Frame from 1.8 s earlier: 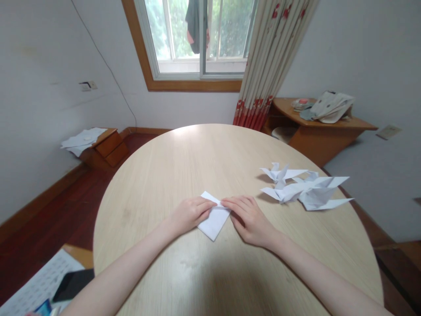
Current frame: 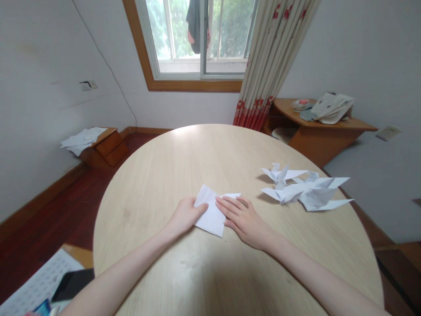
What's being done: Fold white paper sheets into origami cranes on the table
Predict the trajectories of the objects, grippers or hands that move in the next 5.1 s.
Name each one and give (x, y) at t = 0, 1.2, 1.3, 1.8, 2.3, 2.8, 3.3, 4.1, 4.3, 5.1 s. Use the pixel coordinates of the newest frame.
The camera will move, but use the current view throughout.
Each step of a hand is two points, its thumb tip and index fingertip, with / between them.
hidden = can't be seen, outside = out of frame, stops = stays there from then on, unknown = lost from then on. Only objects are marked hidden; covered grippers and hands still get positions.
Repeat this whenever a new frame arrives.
partly folded white paper sheet: (213, 211) (221, 211) (222, 211) (223, 215) (223, 215) (224, 215) stops
left hand: (207, 205)/(205, 213) (211, 212)/(215, 202) (213, 215)/(215, 203) (219, 239)/(217, 212) (218, 239)/(218, 213) (221, 245)/(221, 211) (223, 234)/(224, 210) (227, 236)/(234, 216) (230, 239)/(234, 216) (229, 234)/(233, 211)
right hand: (225, 219)/(213, 203) (231, 209)/(221, 198) (232, 208)/(221, 198) (238, 207)/(227, 207) (235, 208)/(234, 207) (236, 209)/(237, 206) (237, 209)/(237, 206) (240, 206)/(241, 212) stops

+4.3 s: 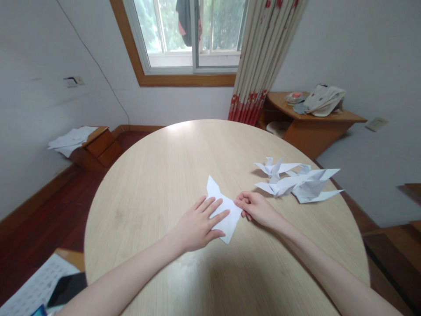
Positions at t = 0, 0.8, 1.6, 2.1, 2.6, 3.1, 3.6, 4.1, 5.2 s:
partly folded white paper sheet: (222, 211) (222, 211) (220, 213) (217, 213) (216, 215) (216, 215) (212, 215) (210, 214) (217, 204)
left hand: (225, 235)/(229, 212) (224, 230)/(228, 207) (219, 245)/(223, 209) (205, 211)/(218, 207) (206, 204)/(213, 203) (204, 204)/(211, 199) (202, 204)/(207, 195) (202, 200)/(209, 195) (204, 225)/(202, 223)
right hand: (234, 200)/(236, 206) (234, 203)/(234, 207) (237, 202)/(238, 204) (239, 194)/(235, 194) (226, 204)/(220, 204) (226, 202)/(223, 202) (223, 207)/(219, 198) (227, 228)/(217, 209) (225, 221)/(215, 216)

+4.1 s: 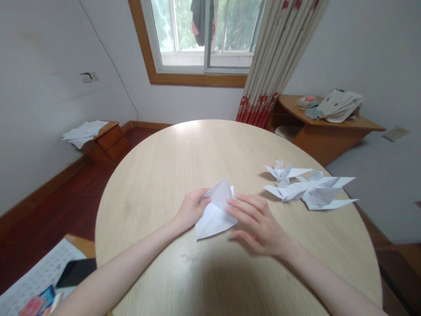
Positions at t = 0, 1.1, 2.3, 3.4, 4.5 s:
partly folded white paper sheet: (216, 212) (224, 204) stops
left hand: (209, 199)/(215, 194) (209, 223)/(207, 221) (214, 223)/(209, 225) (211, 232)/(207, 227) (219, 240)/(223, 227)
right hand: (234, 228)/(226, 208) (231, 220)/(220, 215) (229, 213)/(229, 215) (235, 216)/(226, 216) (230, 207)/(241, 180)

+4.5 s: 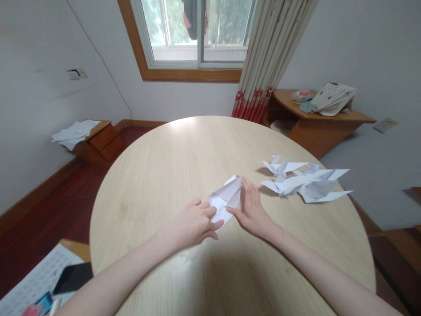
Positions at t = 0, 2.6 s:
right hand: (228, 204)/(238, 177) (232, 206)/(233, 184)

